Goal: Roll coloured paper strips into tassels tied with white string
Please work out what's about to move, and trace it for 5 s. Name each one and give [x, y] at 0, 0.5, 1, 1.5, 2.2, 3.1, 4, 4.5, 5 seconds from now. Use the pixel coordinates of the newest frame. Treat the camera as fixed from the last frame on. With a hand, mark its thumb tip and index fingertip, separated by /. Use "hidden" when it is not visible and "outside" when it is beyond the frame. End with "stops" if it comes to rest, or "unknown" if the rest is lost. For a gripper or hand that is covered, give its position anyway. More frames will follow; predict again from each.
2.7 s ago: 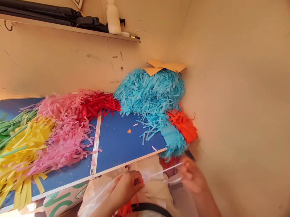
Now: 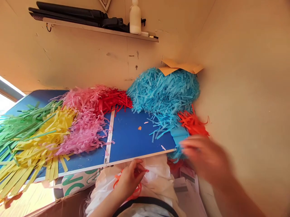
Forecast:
orange paper tassel: [134, 192] [130, 192] [117, 186] [120, 187] [128, 187] [120, 180] hidden hidden hidden
white string: hidden [143, 171] [140, 172] [134, 178] [135, 171] [166, 138] [144, 133] stops
blue fringed paper piece: hidden hidden hidden hidden hidden hidden [181, 138] [184, 135] [174, 114]
left hand: [143, 173]/[143, 165] [138, 170]/[140, 169] [117, 167]/[116, 168] [123, 169]/[122, 170] [131, 168]/[129, 169] [139, 178]/[141, 179] unknown
right hand: [178, 152]/[173, 148] [148, 172]/[144, 171] [155, 168]/[152, 167] [137, 169]/[134, 172] [136, 173]/[136, 183] [190, 114]/[191, 123] [177, 134]/[175, 137] [188, 123]/[188, 124] [177, 99]/[176, 102]

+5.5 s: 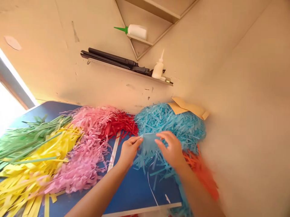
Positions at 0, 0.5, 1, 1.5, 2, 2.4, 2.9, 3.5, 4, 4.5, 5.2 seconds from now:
blue fringed paper piece: [150, 143] [126, 146] [109, 149] [127, 150] [133, 169] [134, 172] [131, 170] [132, 169] [134, 167] [135, 166] [135, 163]
left hand: [144, 139]/[146, 141] [119, 144]/[118, 141] [102, 149]/[110, 141] [114, 162]/[122, 153] [125, 184]/[132, 177] [124, 184]/[131, 176] [124, 169]/[122, 175] [125, 166]/[120, 173] [127, 167]/[130, 167] [124, 169]/[130, 168] [127, 166]/[127, 168]
right hand: [153, 142]/[152, 138] [134, 143]/[132, 146] [99, 175]/[98, 157] [125, 161]/[130, 146] [126, 196]/[126, 182] [143, 176]/[144, 166] [139, 167]/[138, 171] [139, 164]/[140, 167] [139, 163]/[141, 162] [146, 171]/[140, 167] [142, 169]/[141, 165]

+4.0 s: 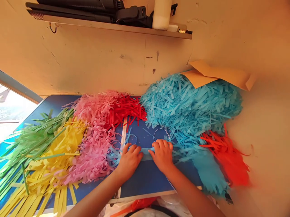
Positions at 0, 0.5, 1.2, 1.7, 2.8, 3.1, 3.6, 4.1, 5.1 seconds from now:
blue fringed paper piece: [146, 154] [147, 153] [146, 150] [149, 150] [146, 151] [147, 150] [147, 148] stops
left hand: [139, 155]/[141, 154] [135, 157]/[142, 155] [138, 154]/[139, 155] [138, 154]/[140, 156] [140, 148]/[136, 154] [139, 149]/[141, 148] [141, 153]/[144, 152] [141, 150]/[141, 152] [141, 149]/[144, 149]
right hand: [151, 149]/[153, 147] [160, 157]/[152, 153] [155, 154]/[154, 151] [163, 147]/[158, 146] [154, 147]/[157, 150] [155, 146]/[156, 144] [151, 151]/[151, 153] [152, 148]/[153, 149] [154, 147]/[154, 146]

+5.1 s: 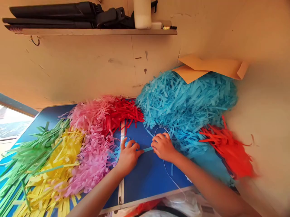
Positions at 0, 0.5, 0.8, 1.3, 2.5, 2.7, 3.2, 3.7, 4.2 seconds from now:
blue fringed paper piece: [147, 149] [147, 150] [146, 150] [147, 149] [144, 162] [158, 209] [140, 201] [45, 214] [105, 210]
left hand: [140, 151]/[143, 151] [144, 152]/[145, 152] [142, 150]/[143, 152] [140, 149]/[139, 152] [136, 159]/[144, 159] [139, 180]/[147, 180] [143, 174]/[146, 172] [2, 197]/[2, 209] [123, 174]/[125, 176]
right hand: [153, 147]/[153, 147] [149, 147]/[151, 149] [150, 148]/[150, 150] [155, 146]/[156, 147] [146, 157]/[144, 159] [146, 188]/[148, 181] [144, 171]/[145, 169] [131, 173]/[129, 172] [140, 168]/[137, 168]

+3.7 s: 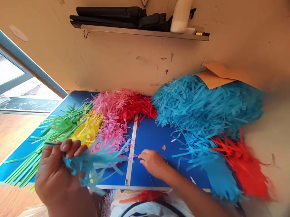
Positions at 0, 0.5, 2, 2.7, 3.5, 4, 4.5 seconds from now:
white string: [152, 180] [152, 180] [152, 180] [152, 180] [152, 180] [152, 180] [166, 160]
blue fringed paper piece: [88, 163] [121, 180] [144, 171] [140, 173] [122, 174] [121, 171] [115, 191]
left hand: [69, 140]/[64, 150] [138, 156]/[137, 159] [160, 157]/[159, 153] [154, 152]/[156, 152] [125, 152]/[123, 151] [121, 153]/[118, 150] [125, 167]/[123, 165]
right hand: [140, 160]/[137, 159] [150, 157]/[147, 156] [159, 154]/[159, 155] [157, 150]/[156, 151] [172, 137]/[168, 136] [164, 152]/[161, 155] [175, 189]/[174, 189]

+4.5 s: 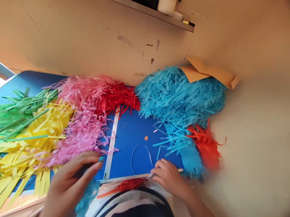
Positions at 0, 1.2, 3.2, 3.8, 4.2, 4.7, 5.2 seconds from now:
white string: [148, 151] [141, 151] [165, 149] stops
blue fringed paper piece: [90, 190] [129, 178] [128, 187] stops
red fringed paper piece: hidden hidden hidden [113, 97] [111, 94] [91, 57] [122, 115]
left hand: [100, 164]/[98, 161] [140, 156]/[135, 154] [128, 128]/[127, 131] [116, 101]/[114, 100] [105, 86]/[104, 87] [88, 62]/[90, 67] [118, 126]/[120, 125]
right hand: [155, 175]/[154, 175] [140, 157]/[141, 162] [170, 125]/[172, 117] [115, 113]/[115, 114] [107, 114]/[112, 103] [112, 109]/[111, 106] unknown

